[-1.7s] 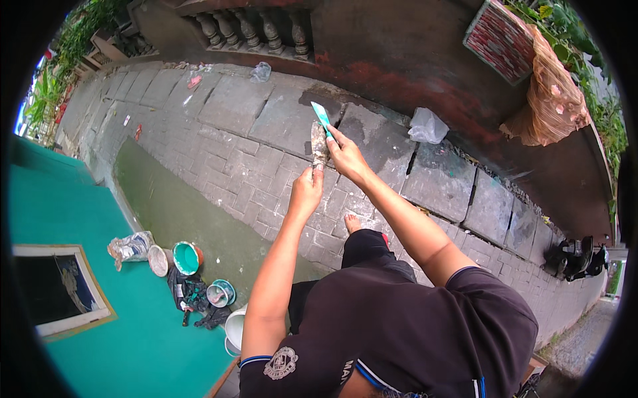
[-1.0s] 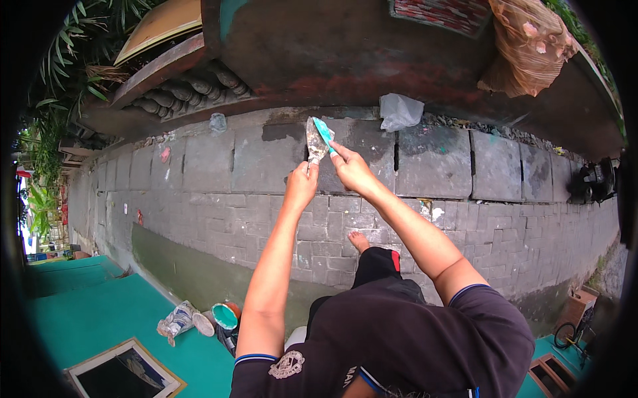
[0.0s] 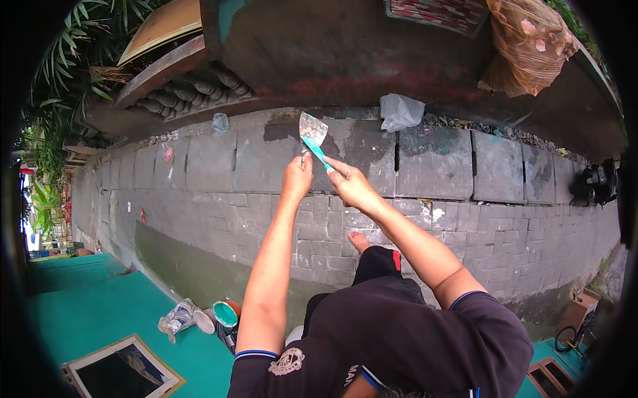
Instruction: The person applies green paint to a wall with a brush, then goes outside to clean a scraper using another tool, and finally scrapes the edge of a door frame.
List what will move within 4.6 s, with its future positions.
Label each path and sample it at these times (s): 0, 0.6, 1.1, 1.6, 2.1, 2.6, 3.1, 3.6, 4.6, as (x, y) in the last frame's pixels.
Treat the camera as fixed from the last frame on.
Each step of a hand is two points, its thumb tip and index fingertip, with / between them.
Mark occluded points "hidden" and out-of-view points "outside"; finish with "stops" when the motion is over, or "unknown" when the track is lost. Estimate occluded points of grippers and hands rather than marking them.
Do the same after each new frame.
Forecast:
metal putty knife: (312, 133) (319, 147) (318, 149) (307, 145) (296, 150) (308, 156) (273, 164) (274, 181) (248, 183)
green paint-covered scraper: (317, 152) (326, 132) (329, 144) (346, 138) (332, 142) (321, 144) (296, 164) (262, 154) (252, 163)
left hand: (311, 156)/(308, 169) (322, 166)/(315, 175) (320, 168)/(312, 177) (306, 163)/(301, 172) (295, 171)/(294, 182) (308, 180)/(306, 190) (278, 186)/(285, 195) (275, 203)/(282, 213) (252, 205)/(256, 215)
right hand: (336, 165)/(332, 153) (340, 161)/(339, 143) (341, 165)/(340, 148) (357, 159)/(357, 142) (348, 163)/(346, 147) (333, 165)/(327, 153) (316, 182)/(308, 168) (286, 170)/(279, 157) (274, 184)/(268, 169)

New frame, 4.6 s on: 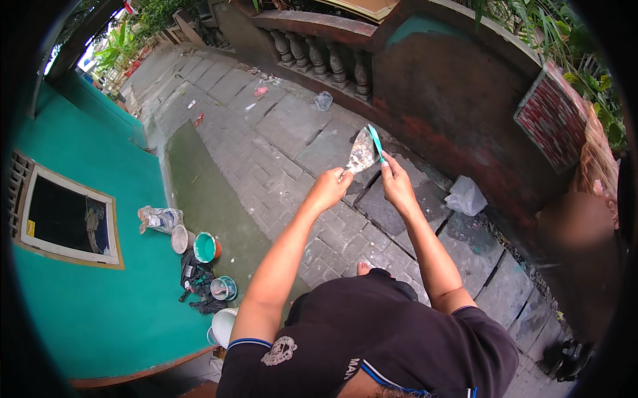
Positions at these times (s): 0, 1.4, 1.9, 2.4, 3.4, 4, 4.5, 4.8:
metal putty knife: (360, 155) (325, 141) (323, 143) (315, 142) (291, 173) (244, 201) (288, 191) (328, 179)
green paint-covered scraper: (377, 144) (372, 149) (353, 162) (339, 189) (340, 162) (280, 194) (316, 190) (375, 168)
left hand: (351, 173)/(344, 183) (321, 165)/(313, 173) (318, 163)/(310, 171) (313, 164)/(307, 176) (278, 197)/(268, 188) (239, 225)/(227, 213) (280, 212)/(273, 196) (312, 198)/(308, 182)
right hand: (383, 171)/(383, 158) (375, 176)/(381, 155) (363, 183)/(365, 171) (355, 185)/(340, 184) (361, 171)/(335, 172) (301, 208)/(300, 190) (332, 209)/(332, 197) (384, 181)/(387, 174)

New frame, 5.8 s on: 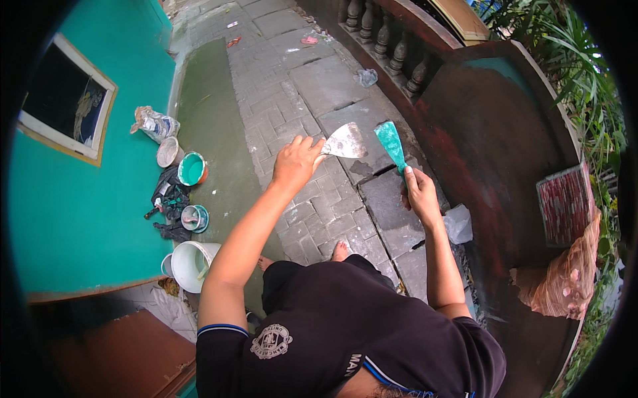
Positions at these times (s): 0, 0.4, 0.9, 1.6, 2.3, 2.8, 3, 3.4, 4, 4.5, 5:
metal putty knife: (342, 143) (302, 163) (227, 224) (182, 216) (190, 219) (190, 219) (190, 219) hidden hidden hidden hidden
green paint-covered scraper: (394, 149) (342, 173) (231, 201) (178, 199) (184, 209) (174, 201) (171, 219) (161, 262) (135, 299) (103, 305) (96, 290)
brown wooden door: (115, 356) (115, 356) (115, 356) (115, 356) (115, 356) (115, 356) (115, 356) (115, 356) (115, 356) (115, 356) (90, 372)
left hand: (323, 159)/(322, 141) (290, 178)/(283, 164) (229, 217)/(239, 220) (218, 293)/(222, 295) (245, 309)/(254, 311) (265, 338)/(268, 341) (260, 352)/(263, 353) (256, 354)/(257, 357) (212, 366)/(220, 362) (83, 333)/(83, 333) (81, 323)/(78, 324)
right hand: (407, 168)/(403, 185) (359, 177)/(362, 183) (232, 222)/(243, 222) (184, 215)/(189, 214) (188, 217)/(195, 214) (178, 204)/(183, 198) (176, 221)/(179, 216) (163, 264)/(164, 258) (136, 297)/(135, 292) (105, 305)/(106, 300) (98, 295)/(99, 292)

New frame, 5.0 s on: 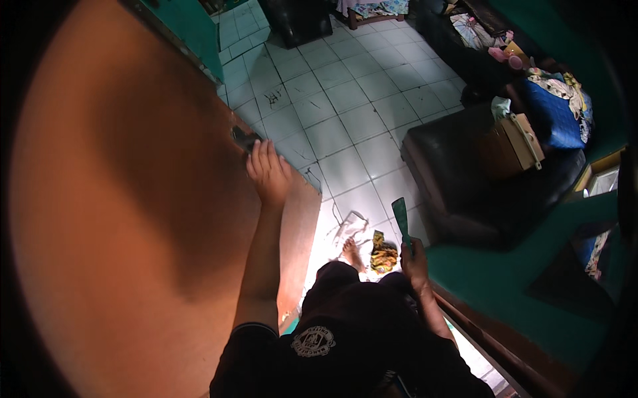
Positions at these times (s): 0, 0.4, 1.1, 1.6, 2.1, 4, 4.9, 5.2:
green paint-covered scraper: (403, 223) (361, 161) (323, 77) (266, 74) (203, 72) (89, 17) (90, 22) (92, 28)
brown wooden door: (150, 219) (131, 221) (127, 259) (118, 241) (114, 206) stops
left hand: (283, 159)/(272, 144) (228, 149)/(213, 142) (167, 178)/(161, 180) (172, 178)/(167, 179) (212, 74)/(221, 75) (223, 126)/(230, 125) (229, 128)/(235, 129) (235, 132)/(243, 133)
right hand: (404, 244)/(407, 241) (366, 179)/(367, 179) (333, 84)/(335, 85) (280, 74)/(279, 75) (218, 66)/(212, 66) (87, 22)/(86, 21) (89, 24)/(85, 24) (91, 29)/(86, 30)

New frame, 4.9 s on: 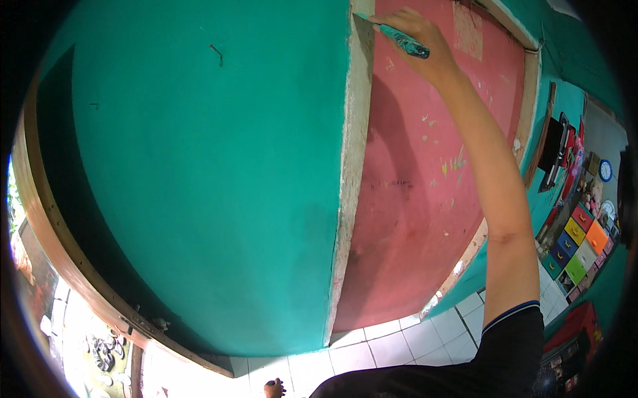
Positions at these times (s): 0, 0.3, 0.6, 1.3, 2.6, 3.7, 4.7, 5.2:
green paint-covered scraper: (396, 37) (388, 59) (400, 52) (393, 65) (400, 36) (373, 35) (369, 43) (367, 38)
right hand: (392, 36)/(376, 21) (386, 57)/(367, 39) (394, 52)/(381, 38) (395, 63)/(373, 45) (387, 41)/(390, 41) (374, 18)/(374, 22) (370, 23)/(368, 24) (369, 21)/(364, 19)

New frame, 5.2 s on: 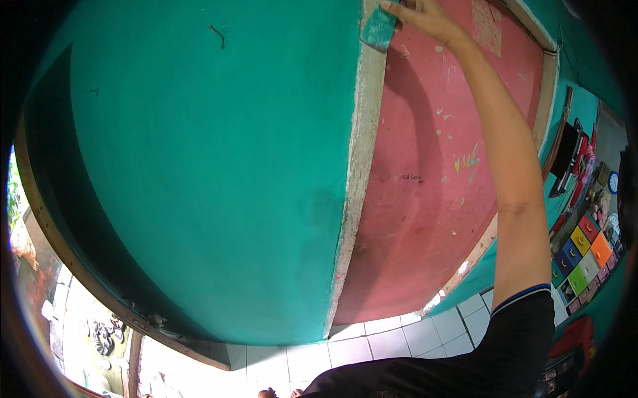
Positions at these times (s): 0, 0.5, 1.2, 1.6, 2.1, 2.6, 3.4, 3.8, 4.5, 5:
green paint-covered scraper: (382, 22) (380, 23) (382, 29) (385, 27) (383, 29) (383, 18) (382, 26) (381, 36) (381, 68) (373, 114)
left hand: (280, 369)/(283, 377) (280, 368)/(283, 375) (280, 367)/(282, 374) (280, 367)/(283, 374) (279, 368)/(282, 375) (279, 369)/(282, 375) (276, 373)/(280, 379) (275, 378)/(279, 384) (273, 389)/(278, 394) (269, 395)/outside
right hand: (384, 4)/(379, 2) (383, 7)/(376, 3) (382, 9)/(374, 5) (383, 12)/(375, 8) (383, 11)/(376, 7) (387, 1)/outside (381, 6)/(375, 3) (380, 18)/(372, 12) (379, 58)/(372, 51) (369, 122)/(367, 117)

